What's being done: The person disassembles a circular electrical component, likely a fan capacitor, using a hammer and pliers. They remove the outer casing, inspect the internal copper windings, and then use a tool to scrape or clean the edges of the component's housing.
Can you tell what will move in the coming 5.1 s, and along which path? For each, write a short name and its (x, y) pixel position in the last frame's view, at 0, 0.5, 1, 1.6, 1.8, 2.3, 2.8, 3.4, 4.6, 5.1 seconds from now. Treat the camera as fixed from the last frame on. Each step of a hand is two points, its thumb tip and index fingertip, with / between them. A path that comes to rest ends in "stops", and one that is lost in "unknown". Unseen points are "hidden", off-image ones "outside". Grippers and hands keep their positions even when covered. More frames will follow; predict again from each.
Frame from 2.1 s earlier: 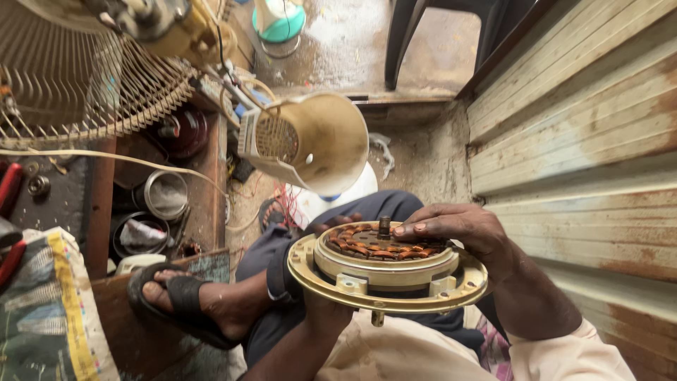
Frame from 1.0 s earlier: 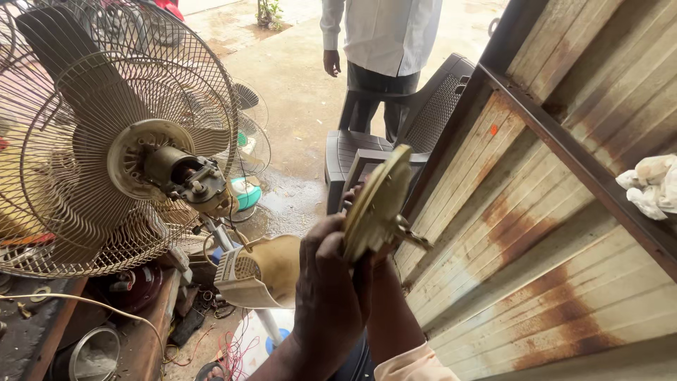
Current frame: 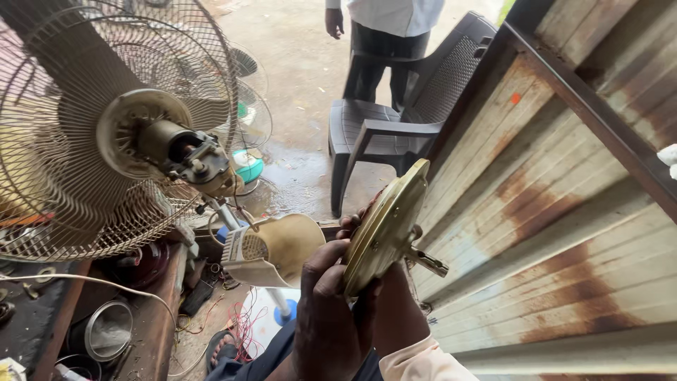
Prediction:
round fan motor housing with copper windings: (386, 230) (385, 236) (391, 244) (385, 243) (386, 239) (384, 230) (363, 240) (344, 262) (338, 264) (340, 258)
metal rotor ring: (378, 220) (374, 230) (381, 236) (375, 237) (376, 231) hidden hidden hidden hidden hidden
left hand: (377, 279)/(352, 260) (377, 287)/(351, 271) (380, 293)/(355, 276) (372, 288)/(350, 271) (372, 286)/(348, 262) (378, 276)/(346, 236) (358, 166)/(345, 120) (325, 103)/(325, 59) (322, 112)/(315, 71) (346, 135)/(320, 55)
right hand: (405, 228)/(375, 202) (406, 233)/(378, 207) (412, 243)/(381, 213) (411, 242)/(381, 217) (409, 252)/(378, 228) (415, 253)/(384, 230) (406, 263)/(378, 243) (396, 265)/(370, 250) (392, 269)/(371, 258) (393, 263)/(362, 248)

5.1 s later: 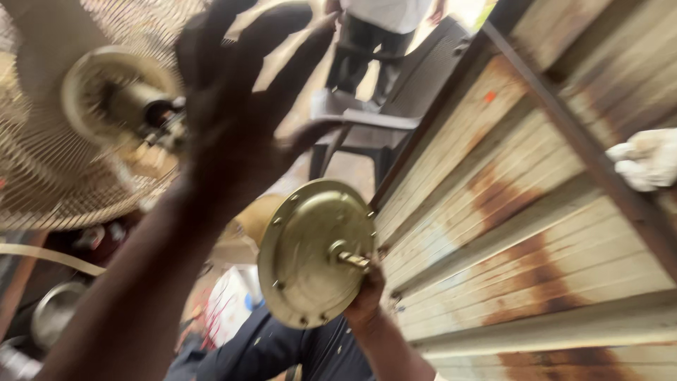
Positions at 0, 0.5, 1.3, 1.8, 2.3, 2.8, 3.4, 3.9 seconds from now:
round fan motor housing with copper windings: (317, 253) (293, 274) (302, 272) (321, 297) (371, 267) (397, 256) (402, 258) (370, 257)
left hand: (338, 130)/(321, 44) (260, 153)/(253, 158) (257, 286)/(203, 262) (230, 329)/(267, 223) (295, 354)/(316, 231) (340, 366)/(348, 239) (323, 350)/(322, 247) outside/(273, 309)
right hand: (370, 260)/(340, 244) (344, 267)/(314, 258) (355, 271)/(328, 260) (372, 275)/(321, 254) (409, 272)/(364, 236) (422, 271)/(383, 231) (433, 271)/(402, 233) (410, 274)/(387, 246)

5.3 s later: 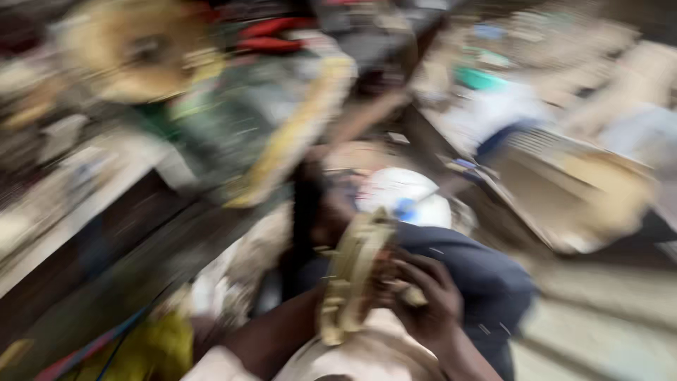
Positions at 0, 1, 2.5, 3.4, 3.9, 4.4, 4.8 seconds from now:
round fan motor housing with copper windings: (355, 275) (177, 68) (176, 79) (172, 84) (176, 83) (191, 83) (203, 83)
metal rotor ring: (366, 275) (192, 67) (182, 79) (177, 83) (179, 82) (194, 81) (205, 81)
left hand: (362, 253)/(367, 232) (166, 68)/(169, 55) (134, 47)/(111, 30) (137, 51)/(104, 32) (140, 51)/(107, 36) (136, 48)/(139, 49) (159, 49)/(156, 51)
right hand: (388, 291)/(399, 261) (200, 81)/(201, 76) (264, 159)/(249, 118) (265, 156)/(253, 120) stops

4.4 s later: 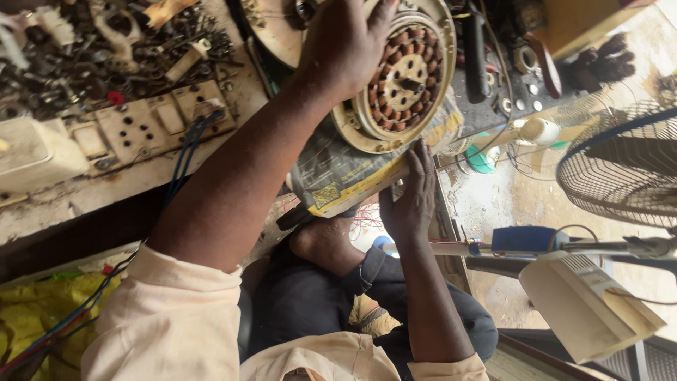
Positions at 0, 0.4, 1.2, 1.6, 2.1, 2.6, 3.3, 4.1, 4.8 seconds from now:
round fan motor housing with copper windings: (400, 76) (405, 83) (406, 77) (407, 74) (408, 76) (405, 68) (441, 71) (451, 60) (441, 51)
metal rotor ring: (405, 78) (410, 83) (412, 78) (412, 76) (413, 78) (409, 73) (429, 81) (441, 71) (433, 64)
hammer with black handle: (475, 53) (475, 53) (475, 53) (475, 53) (475, 53) (475, 53) (475, 53) (475, 53) (484, 38)
left hand: (391, 0)/outside (400, 17)/(389, 11) unknown
right hand: (386, 179)/(411, 151) (386, 183)/(411, 153) (391, 180)/(416, 149) (389, 179)/(416, 147) (389, 178)/(416, 150) (390, 178)/(415, 145) (394, 176)/(420, 137) (472, 120)/(486, 88) (469, 61)/(493, 50)

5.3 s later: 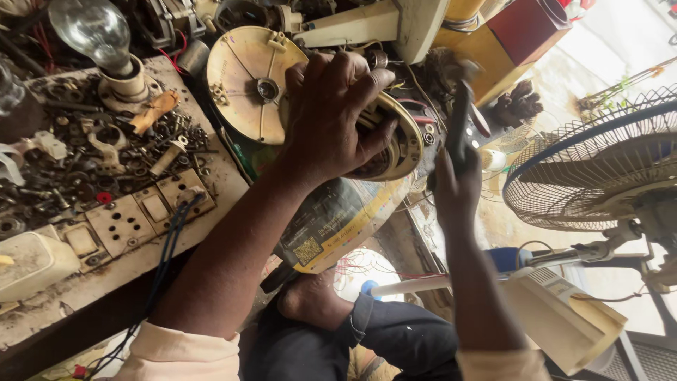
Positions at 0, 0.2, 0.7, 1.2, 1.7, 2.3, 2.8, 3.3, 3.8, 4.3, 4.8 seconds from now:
round fan motor housing with copper windings: (372, 133) (371, 133) (365, 135) (364, 134) (359, 127) (348, 136) (358, 126) (360, 133) (358, 134) (341, 137) (337, 138)
metal rotor ring: (369, 145) (368, 146) (364, 147) (361, 146) (358, 139) (341, 149) (351, 140) (357, 145) (364, 137) (350, 138) (350, 132)
hammer with black handle: (457, 125) (452, 203) (426, 199) (427, 199) (453, 194) (433, 177) (418, 165) stops
left hand: (394, 122)/(389, 73) (392, 119)/(388, 71) (389, 118)/(386, 70) (385, 120)/(385, 61) (397, 119)/(364, 41) (355, 86)/(333, 77) (338, 81)/(334, 71) (341, 76)/(337, 81) (323, 78)/(326, 70) (310, 79)/(306, 83) (311, 84)/(305, 82)
right hand: (438, 156)/(449, 148) (431, 221)/(441, 217) (424, 211)/(444, 198) (425, 216)/(447, 201) (427, 211)/(437, 205) (403, 175)/(414, 158) (381, 174)/(375, 157) (395, 180)/(394, 157) (395, 179)/(403, 156) (338, 198)/(393, 133) (320, 160)/(367, 78)

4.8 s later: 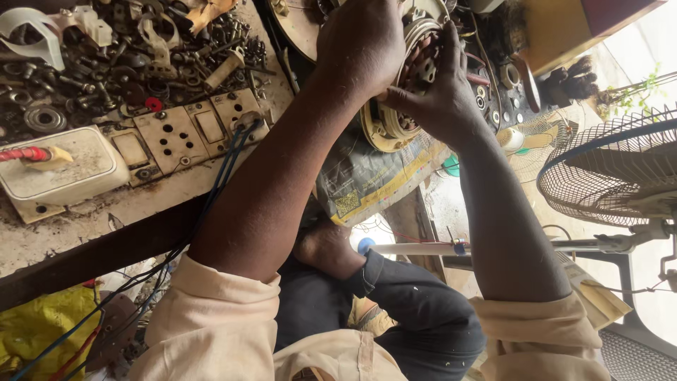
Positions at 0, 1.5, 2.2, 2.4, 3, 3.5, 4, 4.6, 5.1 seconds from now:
round fan motor housing with copper windings: (404, 79) (368, 133) stops
metal rotor ring: (419, 76) (457, 304) outside outside outside outside outside outside outside
left hand: (393, 7)/(384, 3) (447, 46)/(461, 18) outside outside outside outside outside outside outside
right hand: (379, 101)/(455, 15) (466, 345)/(478, 263) outside outside outside outside outside outside outside

